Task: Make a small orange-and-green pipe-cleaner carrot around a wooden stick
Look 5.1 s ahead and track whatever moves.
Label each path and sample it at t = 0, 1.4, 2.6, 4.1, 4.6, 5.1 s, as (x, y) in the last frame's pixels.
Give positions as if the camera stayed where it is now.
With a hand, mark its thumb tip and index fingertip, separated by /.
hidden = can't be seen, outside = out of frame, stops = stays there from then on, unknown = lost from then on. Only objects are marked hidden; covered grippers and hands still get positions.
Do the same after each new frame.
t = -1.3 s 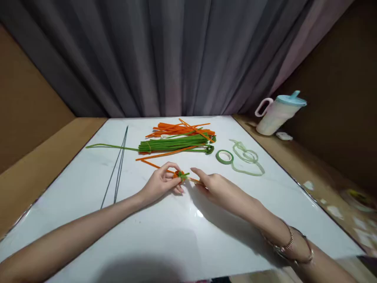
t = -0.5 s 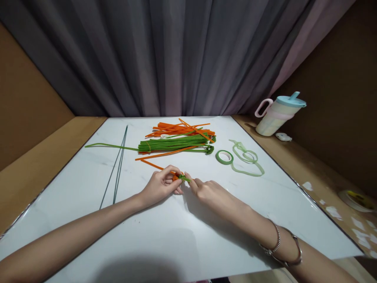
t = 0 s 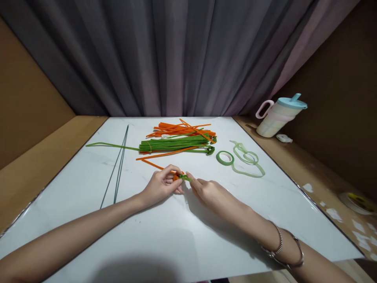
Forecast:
thin wooden stick: (184, 174) (192, 175) hidden (228, 210) (204, 166) (190, 171)
right hand: (205, 194)/(187, 176) (194, 179)/(187, 177) (196, 191)/(187, 183) (191, 185)/(187, 187) (203, 169)/(205, 171) (189, 184)/(187, 185)

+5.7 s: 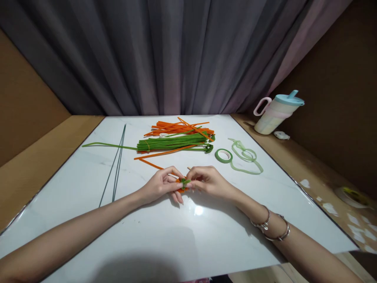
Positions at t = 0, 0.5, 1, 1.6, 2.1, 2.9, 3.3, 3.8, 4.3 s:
left hand: (186, 185)/(182, 180) (184, 183)/(181, 181) (184, 182)/(182, 180) (186, 185)/(183, 185) (187, 185)/(183, 185) (186, 191)/(189, 184) (184, 194)/(190, 182) (181, 191)/(191, 184) (179, 187)/(188, 182)
right hand: (187, 183)/(189, 185) (185, 183)/(189, 182) (189, 186)/(194, 187) (189, 187)/(188, 191) (190, 187)/(190, 191) (190, 187)/(192, 194) (191, 187)/(194, 194) (191, 187)/(193, 194) (194, 185)/(193, 191)

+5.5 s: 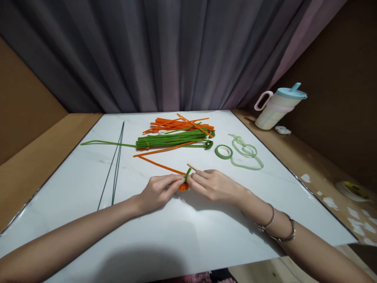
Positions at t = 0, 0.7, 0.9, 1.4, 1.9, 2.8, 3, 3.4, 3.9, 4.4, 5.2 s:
thin wooden stick: (193, 168) (192, 168) (192, 167) (191, 167) (196, 166) (215, 167) stops
left hand: (180, 182)/(185, 180) (180, 184)/(185, 171) (181, 186)/(185, 171) (185, 186)/(178, 176) (186, 181)/(187, 188) (183, 182)/(184, 187) (182, 181)/(183, 186) (183, 180)/(183, 186) (181, 191)/(189, 179) (176, 184)/(184, 175) (176, 186)/(184, 178)
right hand: (194, 184)/(188, 180) (196, 177)/(195, 179) (195, 179)/(190, 179) (197, 185)/(189, 188) (187, 189)/(189, 186) (188, 185)/(191, 187) (188, 185)/(190, 187) (189, 185)/(190, 187) (190, 184)/(190, 181) (184, 186)/(180, 179) (183, 180)/(180, 180)

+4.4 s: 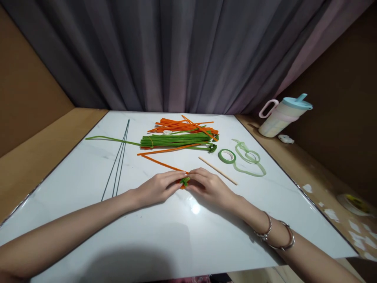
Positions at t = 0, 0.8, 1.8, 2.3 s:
small orange-and-green pipe-cleaner carrot: (184, 182) (185, 181) (184, 198) (181, 209)
left hand: (181, 185)/(189, 176) (180, 186)/(189, 179) (180, 184)/(186, 181) (171, 178)/(184, 176)
right hand: (188, 187)/(185, 180) (188, 181)/(185, 181) (193, 166)/(190, 170) (184, 209)/(185, 209)

